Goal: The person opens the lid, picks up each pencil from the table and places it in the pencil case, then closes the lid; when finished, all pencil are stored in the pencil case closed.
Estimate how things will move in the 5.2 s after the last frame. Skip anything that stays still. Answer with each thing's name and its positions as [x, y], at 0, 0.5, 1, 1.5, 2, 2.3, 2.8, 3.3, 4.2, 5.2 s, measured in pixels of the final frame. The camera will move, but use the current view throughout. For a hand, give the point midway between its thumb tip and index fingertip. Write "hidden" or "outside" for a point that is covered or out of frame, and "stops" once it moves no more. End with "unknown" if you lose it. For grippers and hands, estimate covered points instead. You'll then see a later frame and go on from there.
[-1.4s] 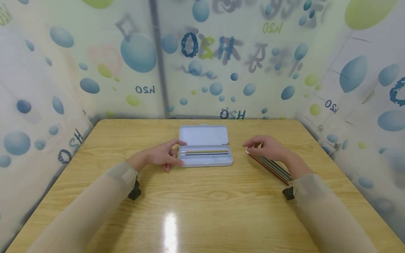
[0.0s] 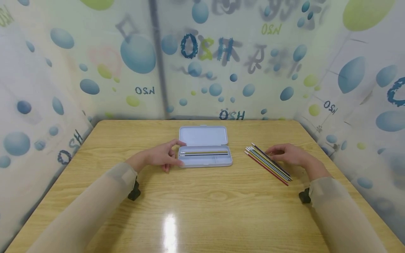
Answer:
black pencil: [271, 160] [273, 159] [274, 156] [270, 144] [250, 142] [240, 142] [224, 145] [209, 150] [203, 152] [204, 151]
right hand: [264, 156] [265, 156] [268, 154] [264, 143] [248, 144] [237, 144] [222, 146] [206, 151] [204, 152] [237, 153]

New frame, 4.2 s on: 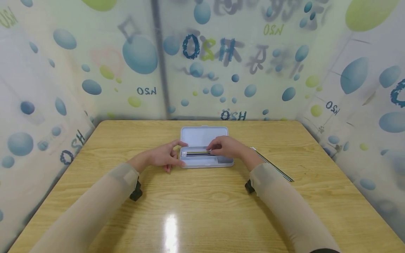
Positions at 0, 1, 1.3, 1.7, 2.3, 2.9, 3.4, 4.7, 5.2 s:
yellow pencil: [272, 164] [272, 164] [272, 164] [272, 164] [272, 164] [275, 163] [276, 162] [277, 158] [273, 148]
right hand: [206, 152] [239, 154] [250, 156] [262, 154] [266, 159] [267, 158] [267, 158] [270, 156] [268, 149]

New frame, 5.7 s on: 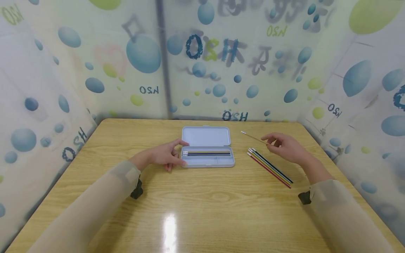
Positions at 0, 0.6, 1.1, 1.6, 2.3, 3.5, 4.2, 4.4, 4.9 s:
yellow pencil: [262, 141] [243, 141] [228, 145] [211, 149] [206, 150] stops
right hand: [261, 143] [244, 143] [228, 146] [215, 148] [207, 148] [226, 149] [255, 155] [261, 157] [264, 159]

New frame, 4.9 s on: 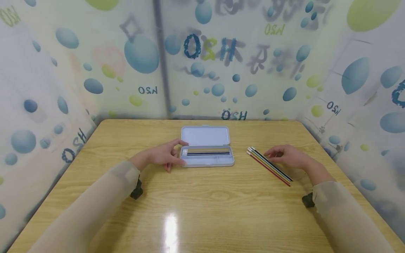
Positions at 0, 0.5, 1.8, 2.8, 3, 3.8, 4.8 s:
black pencil: [272, 164] [276, 160] [272, 148] [243, 141] [235, 141] [207, 150] [206, 151]
right hand: [263, 158] [267, 156] [267, 147] [244, 143] [235, 143] [212, 150] [212, 151]

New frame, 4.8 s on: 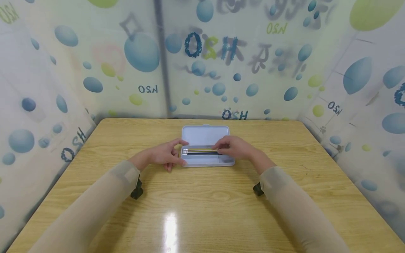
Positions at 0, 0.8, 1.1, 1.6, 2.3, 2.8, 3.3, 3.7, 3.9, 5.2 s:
teal pencil: [270, 165] [270, 165] [270, 165] [270, 165] [271, 164] [273, 161] [273, 160] [273, 151] [271, 148] [235, 142]
right hand: [212, 151] [242, 152] [255, 155] [264, 159] [265, 160] [265, 159] [265, 158] [268, 151] [267, 149] [235, 145]

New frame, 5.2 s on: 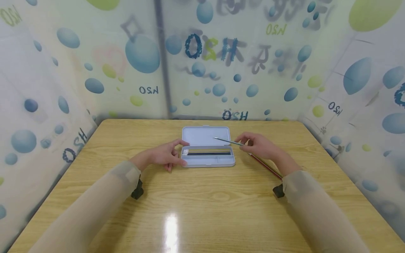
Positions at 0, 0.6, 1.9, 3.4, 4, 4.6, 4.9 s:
teal pencil: [235, 143] [220, 145] [207, 151] stops
right hand: [235, 146] [220, 147] [207, 152] [242, 153] [262, 160] [264, 160] [266, 160]

